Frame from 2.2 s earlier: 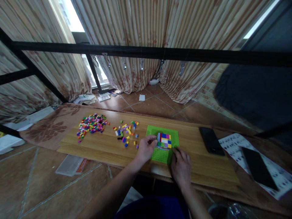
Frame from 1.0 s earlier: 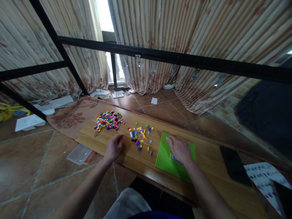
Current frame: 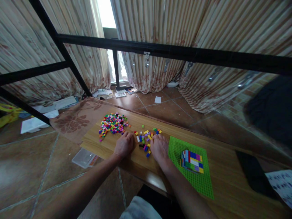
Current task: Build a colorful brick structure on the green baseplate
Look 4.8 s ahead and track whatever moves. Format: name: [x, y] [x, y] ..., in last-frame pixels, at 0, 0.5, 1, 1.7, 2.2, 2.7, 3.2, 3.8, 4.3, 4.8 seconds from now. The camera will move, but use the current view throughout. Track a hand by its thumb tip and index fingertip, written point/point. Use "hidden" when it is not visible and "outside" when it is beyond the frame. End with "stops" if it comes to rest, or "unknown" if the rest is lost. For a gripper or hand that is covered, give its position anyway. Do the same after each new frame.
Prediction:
long yellow brick: hidden [168, 161] [204, 155] [191, 150] [191, 150] [190, 150] [190, 150] [191, 151] [193, 146] [211, 161]
left hand: [132, 137]/[133, 139] [133, 136]/[133, 138] [133, 136]/[133, 136] [133, 136]/[133, 136] [133, 136]/[133, 136] [133, 136]/[133, 136] [133, 137]/[134, 136] [133, 137]/[133, 136] [133, 137]/[133, 137] [140, 140]/[141, 137]
right hand: [153, 139]/[153, 140] [170, 163]/[165, 158] [207, 157]/[202, 155] [194, 151]/[189, 150] [194, 152]/[189, 150] [194, 152]/[189, 152] [193, 152]/[188, 152] [192, 151]/[188, 154] [196, 149]/[192, 147] [213, 164]/[207, 160]

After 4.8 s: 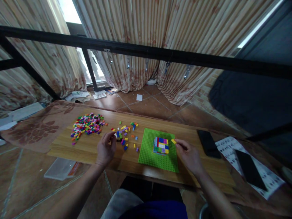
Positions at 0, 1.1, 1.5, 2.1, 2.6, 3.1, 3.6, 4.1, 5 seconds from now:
long yellow brick: [174, 141] [159, 137] stops
left hand: [115, 136]/[116, 133] [158, 135]/[156, 142] [158, 135]/[156, 142] [157, 137]/[158, 141] [156, 137]/[158, 138] [156, 139]/[156, 134] [161, 142]/[157, 134] [126, 138]/[124, 131] [114, 134]/[116, 131]
right hand: [176, 144]/[173, 142] [161, 138]/[159, 138] [163, 136]/[160, 138] [162, 138]/[160, 138] [161, 138]/[159, 138] [173, 141]/[168, 135] [172, 142]/[168, 134] [188, 148]/[181, 140] [187, 163]/[182, 157]

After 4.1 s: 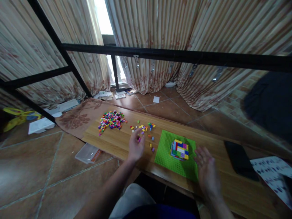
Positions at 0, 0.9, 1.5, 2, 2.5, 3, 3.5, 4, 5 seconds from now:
yellow brick: hidden hidden hidden [153, 180] [173, 196] [177, 188] [143, 183] [141, 161] [176, 140]
left hand: [144, 135]/[142, 129] [133, 131]/[135, 129] [139, 127]/[141, 126] [155, 183]/[157, 178] [177, 208]/[171, 191] [189, 200]/[183, 189] [146, 184]/[143, 180] [142, 165]/[141, 162] [172, 138]/[175, 137]
right hand: [211, 157]/[203, 147] [209, 174]/[202, 167] [213, 176]/[204, 170] [171, 187]/[168, 175] [175, 207]/[170, 198] [188, 198]/[181, 195] [150, 154]/[147, 156] [150, 152]/[147, 151] [182, 144]/[179, 144]

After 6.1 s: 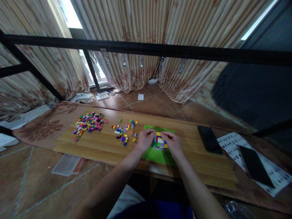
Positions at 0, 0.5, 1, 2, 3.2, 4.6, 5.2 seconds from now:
small lime green brick: hidden hidden hidden hidden hidden [168, 151] [162, 134]
left hand: [155, 133]/[158, 133] [156, 133]/[158, 133] [129, 140]/[130, 138] [120, 134]/[122, 134] [120, 135]/[122, 135] [166, 152]/[167, 155] [157, 128]/[158, 127]
right hand: [161, 134]/[160, 134] [160, 134]/[160, 134] [186, 145]/[185, 144] [184, 153]/[183, 152] [184, 153]/[183, 153] [169, 155]/[167, 149] [162, 136]/[161, 134]

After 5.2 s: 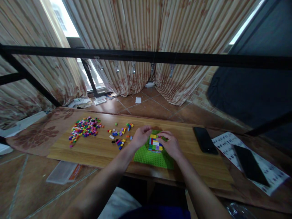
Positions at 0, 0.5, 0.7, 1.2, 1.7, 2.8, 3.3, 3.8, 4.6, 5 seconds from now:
small green brick: hidden hidden hidden hidden hidden hidden [153, 162] [145, 142] hidden hidden
left hand: [152, 131]/[153, 130] [158, 136]/[159, 135] [158, 136]/[160, 135] [142, 129]/[143, 129] [110, 140]/[111, 138] [134, 158]/[135, 155] [155, 167]/[156, 163] [150, 142]/[152, 138] [158, 136]/[160, 134] [158, 136]/[160, 134]
right hand: [157, 138]/[156, 136] [157, 138]/[155, 137] [156, 138]/[155, 137] [174, 141]/[173, 139] [180, 155]/[179, 154] [172, 156]/[171, 154] [155, 166]/[152, 160] [164, 141]/[162, 139] [159, 138]/[158, 137] [159, 138]/[158, 137]

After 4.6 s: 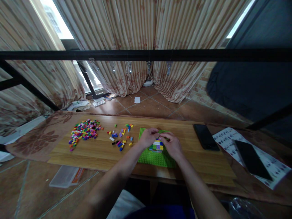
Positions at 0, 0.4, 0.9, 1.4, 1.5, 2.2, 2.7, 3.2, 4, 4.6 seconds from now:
small blue brick: hidden hidden hidden hidden hidden hidden hidden hidden [150, 154] [133, 166]
left hand: [159, 135]/[160, 133] [159, 135]/[161, 133] [159, 135]/[161, 133] [148, 131]/[149, 130] [140, 133]/[140, 131] [111, 143]/[113, 140] [116, 138]/[112, 136] [115, 137]/[115, 135] [149, 154]/[149, 152] [132, 163]/[133, 164]
right hand: [160, 137]/[158, 136] [159, 137]/[158, 136] [172, 138]/[169, 137] [179, 150]/[176, 149] [179, 153]/[177, 152] [177, 157]/[177, 156] [176, 158]/[176, 156] [175, 157]/[174, 155] [175, 160]/[171, 156] [148, 190]/[143, 186]

